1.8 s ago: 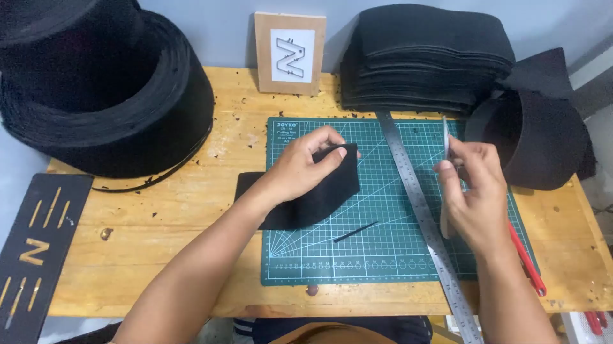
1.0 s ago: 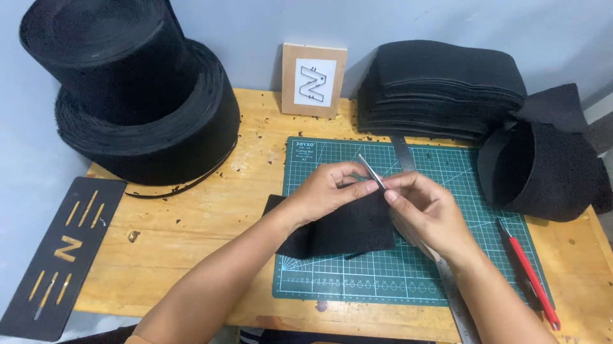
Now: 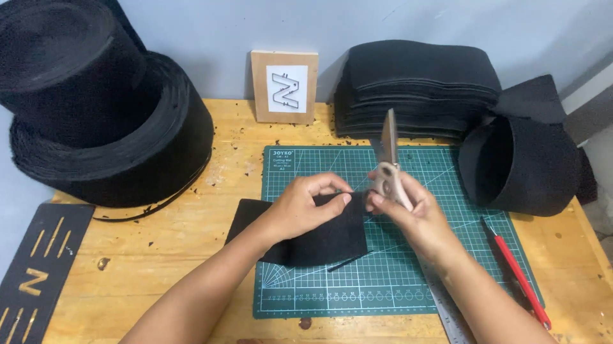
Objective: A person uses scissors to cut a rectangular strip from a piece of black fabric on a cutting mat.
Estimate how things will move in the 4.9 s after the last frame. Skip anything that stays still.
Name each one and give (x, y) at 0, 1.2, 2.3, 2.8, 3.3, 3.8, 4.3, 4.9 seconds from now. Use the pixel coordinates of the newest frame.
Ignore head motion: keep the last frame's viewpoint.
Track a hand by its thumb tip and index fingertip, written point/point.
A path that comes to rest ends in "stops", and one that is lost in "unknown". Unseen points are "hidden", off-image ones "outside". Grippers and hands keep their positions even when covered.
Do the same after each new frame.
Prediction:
scissors with pale pink handles: (388, 174) (374, 177) (365, 188) (361, 192) stops
left hand: (346, 197)/(352, 190) (338, 181)/(336, 176) (335, 173)/(339, 169) (338, 176)/(339, 171) (340, 179)/(342, 169) stops
right hand: (372, 200)/(373, 174) (370, 194)/(364, 182) (370, 220)/(352, 193) (365, 227)/(359, 184) (358, 222)/(362, 175) (357, 222)/(361, 174) (356, 223)/(359, 175) (355, 225)/(357, 180)

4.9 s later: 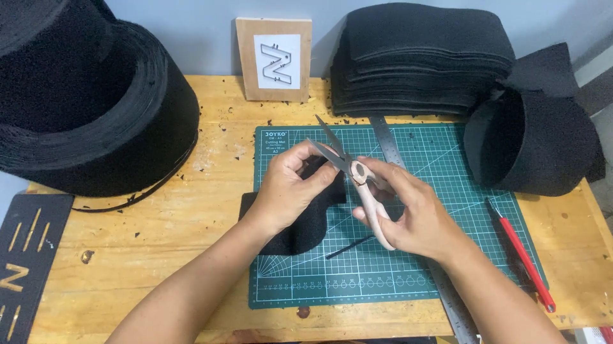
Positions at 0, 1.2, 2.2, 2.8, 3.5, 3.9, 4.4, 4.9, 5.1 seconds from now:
scissors with pale pink handles: (360, 175) (374, 158) (409, 144) (377, 164) (367, 181) (365, 183) stops
rectangular black fabric strip: (302, 225) (312, 212) (318, 224) (305, 218) (303, 221) (302, 222) stops
left hand: (339, 165)/(341, 153) (333, 152)/(334, 145) (333, 153)/(332, 141) (333, 157)/(334, 148) (332, 157)/(335, 150) (333, 160)/(334, 155) stops
right hand: (354, 211)/(357, 162) (362, 194)/(369, 153) (379, 177)/(402, 140) (379, 201)/(368, 183) (366, 216)/(350, 188) (360, 221)/(347, 192) (352, 218)/(340, 188) (357, 216)/(346, 191) (356, 213)/(346, 192)

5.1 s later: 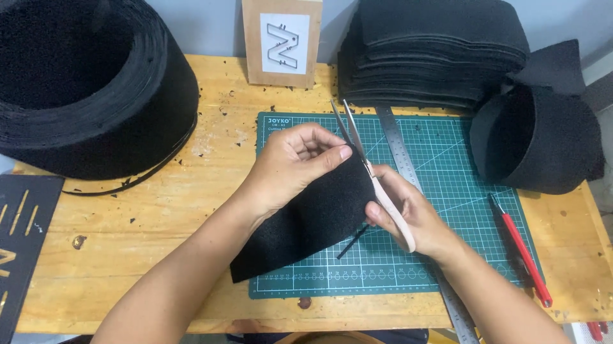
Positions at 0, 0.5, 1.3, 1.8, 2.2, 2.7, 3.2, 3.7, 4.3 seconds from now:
scissors with pale pink handles: (371, 173) (369, 170) (423, 140) (394, 155) (394, 147) (377, 157) (373, 161) stops
rectangular black fabric strip: (306, 215) (305, 220) (323, 224) (327, 251) (341, 229) (338, 220) stops
left hand: (347, 152)/(346, 146) (349, 156)/(349, 148) (343, 163)/(338, 145) (360, 182)/(361, 172) (351, 151)/(350, 147) (342, 141)/(344, 134) (342, 147)/(344, 135) (344, 150)/(346, 138) (347, 153)/(349, 139)
right hand: (364, 204)/(353, 182) (361, 206)/(353, 183) (384, 176)/(408, 141) (368, 190)/(391, 147) (371, 181)/(388, 145) (368, 194)/(369, 155) (365, 189)/(376, 143) (370, 190)/(380, 146) (369, 189)/(380, 149)

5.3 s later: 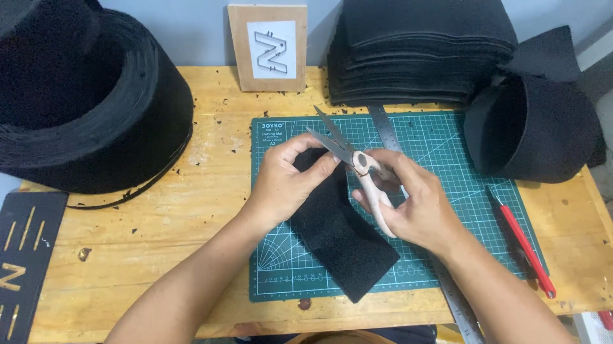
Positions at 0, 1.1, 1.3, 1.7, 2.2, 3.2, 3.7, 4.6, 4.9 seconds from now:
scissors with pale pink handles: (361, 164) (377, 148) (375, 153) (374, 153) (382, 142) (403, 137) (378, 153) (367, 159) (366, 161)
rectangular black fabric strip: (333, 223) (331, 223) (330, 225) (337, 215) (325, 164) (337, 176) (319, 219) (308, 196) (311, 198)
left hand: (340, 157)/(340, 143) (339, 146)/(341, 142) (337, 147)/(338, 141) (328, 137)/(330, 127) (269, 96)/(282, 84) (331, 168)/(340, 148) (356, 179)/(360, 171) (329, 143)/(332, 135) (331, 150)/(336, 138)
right hand: (355, 193)/(363, 153) (367, 182)/(369, 152) (364, 188)/(367, 152) (364, 187)/(371, 146) (377, 186)/(385, 145) (379, 175)/(399, 134) (359, 191)/(369, 154) (363, 187)/(369, 141) (369, 185)/(371, 141)

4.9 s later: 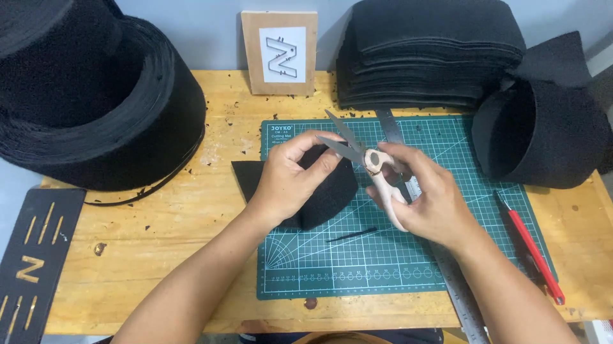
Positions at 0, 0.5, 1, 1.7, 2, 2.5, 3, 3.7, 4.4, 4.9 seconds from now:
scissors with pale pink handles: (373, 162) (372, 163) (371, 164) (369, 166) (369, 168) (369, 169) (385, 151) (403, 150) (391, 156) (384, 153)
rectangular black fabric strip: (318, 198) (318, 199) (317, 199) (315, 201) (317, 203) (318, 206) (318, 202) (344, 237) (344, 250) (334, 227)
left hand: (338, 151)/(344, 139) (341, 154)/(346, 142) (342, 155)/(346, 143) (344, 156)/(349, 145) (348, 158)/(352, 150) (351, 160)/(355, 151) (347, 145)/(353, 143) (357, 174)/(359, 147) (362, 176)/(366, 166) (344, 149)/(350, 141)
right hand: (375, 186)/(377, 143) (378, 185)/(377, 148) (381, 186)/(378, 152) (370, 192)/(372, 156) (364, 196)/(369, 158) (362, 200)/(367, 160) (371, 186)/(379, 151) (378, 183)/(400, 143) (371, 185)/(392, 147) (373, 183)/(385, 139)

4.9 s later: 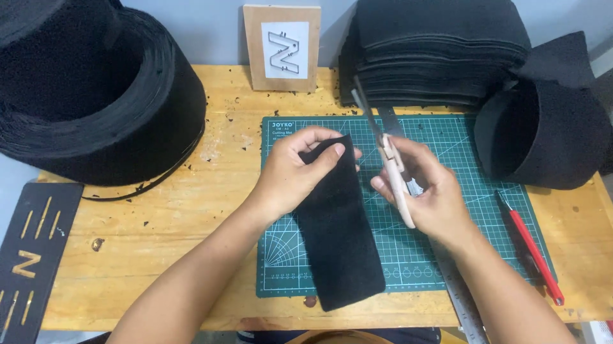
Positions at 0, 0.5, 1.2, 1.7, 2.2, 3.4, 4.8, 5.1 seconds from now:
scissors with pale pink handles: (387, 151) (380, 159) (378, 163) (377, 164) (374, 167) (375, 174) (385, 155) (385, 157)
rectangular black fabric strip: (335, 225) (334, 224) (328, 225) (326, 226) (324, 226) (320, 236) (314, 234) (317, 231)
left hand: (347, 147)/(353, 138) (345, 145)/(348, 135) (344, 159)/(354, 150) (346, 158)/(354, 148) (348, 160)/(354, 150) (351, 159)/(356, 157) (345, 158)/(351, 153) (347, 155)/(354, 148)
right hand: (375, 181)/(387, 137) (374, 190)/(378, 143) (380, 192)/(379, 143) (379, 191)/(379, 147) (373, 196)/(375, 153) (381, 216)/(363, 182) (381, 190)/(374, 162) (381, 193)/(380, 152)

